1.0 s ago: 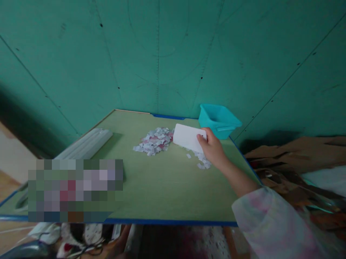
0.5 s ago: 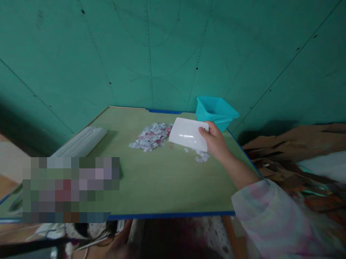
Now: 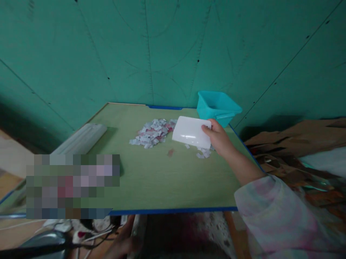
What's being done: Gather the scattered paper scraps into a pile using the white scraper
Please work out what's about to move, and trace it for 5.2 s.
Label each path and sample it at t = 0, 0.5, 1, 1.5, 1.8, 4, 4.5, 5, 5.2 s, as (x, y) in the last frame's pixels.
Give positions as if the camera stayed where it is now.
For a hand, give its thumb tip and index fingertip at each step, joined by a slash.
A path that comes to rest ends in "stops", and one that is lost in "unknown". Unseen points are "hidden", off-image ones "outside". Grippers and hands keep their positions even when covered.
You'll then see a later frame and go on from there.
white plastic scraper: (192, 132) (182, 142) (175, 149) (176, 144) (194, 154) (172, 178) (172, 182) (173, 177) (171, 178)
left hand: (136, 240)/(138, 210) (134, 244)/(140, 213) (137, 246)/(143, 206) (137, 243)/(143, 213) (136, 248)/(144, 209) (133, 248)/(139, 210) (131, 248)/(132, 211) (134, 247)/(140, 206) (134, 248)/(141, 208)
right hand: (199, 127)/(202, 126) (191, 137)/(192, 134) (185, 142)/(186, 138) (187, 142)/(187, 137) (206, 152)/(199, 144) (182, 174)/(181, 163) stops

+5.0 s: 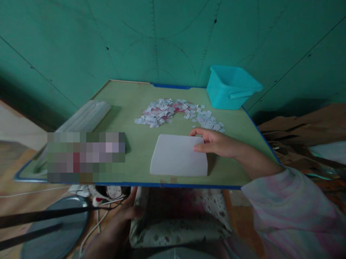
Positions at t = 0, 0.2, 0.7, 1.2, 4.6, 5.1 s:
white plastic scraper: (180, 155) (178, 156) (176, 162) (176, 164) (192, 107) (195, 107)
left hand: (143, 212)/(147, 181) (143, 213)/(148, 182) (143, 213)/(141, 190) (144, 211)/(149, 182) unknown
right hand: (191, 152)/(190, 143) (189, 154)/(188, 144) (187, 157)/(187, 149) (188, 159)/(187, 150) (201, 102)/(200, 97) (206, 101)/(204, 97)

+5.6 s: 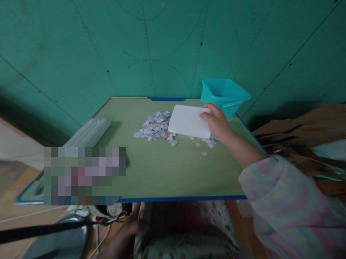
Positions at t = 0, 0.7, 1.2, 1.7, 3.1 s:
white plastic scraper: (190, 122) (185, 126) (190, 127) (197, 122) (199, 126)
left hand: (146, 225)/(149, 195) (147, 227)/(150, 190) (148, 226)/(150, 189) (145, 225)/(148, 202) (148, 226)/(151, 197)
right hand: (200, 115)/(199, 111) (194, 120)/(193, 116) (200, 117)/(199, 113) (206, 114)/(206, 111) (209, 114)/(208, 112)

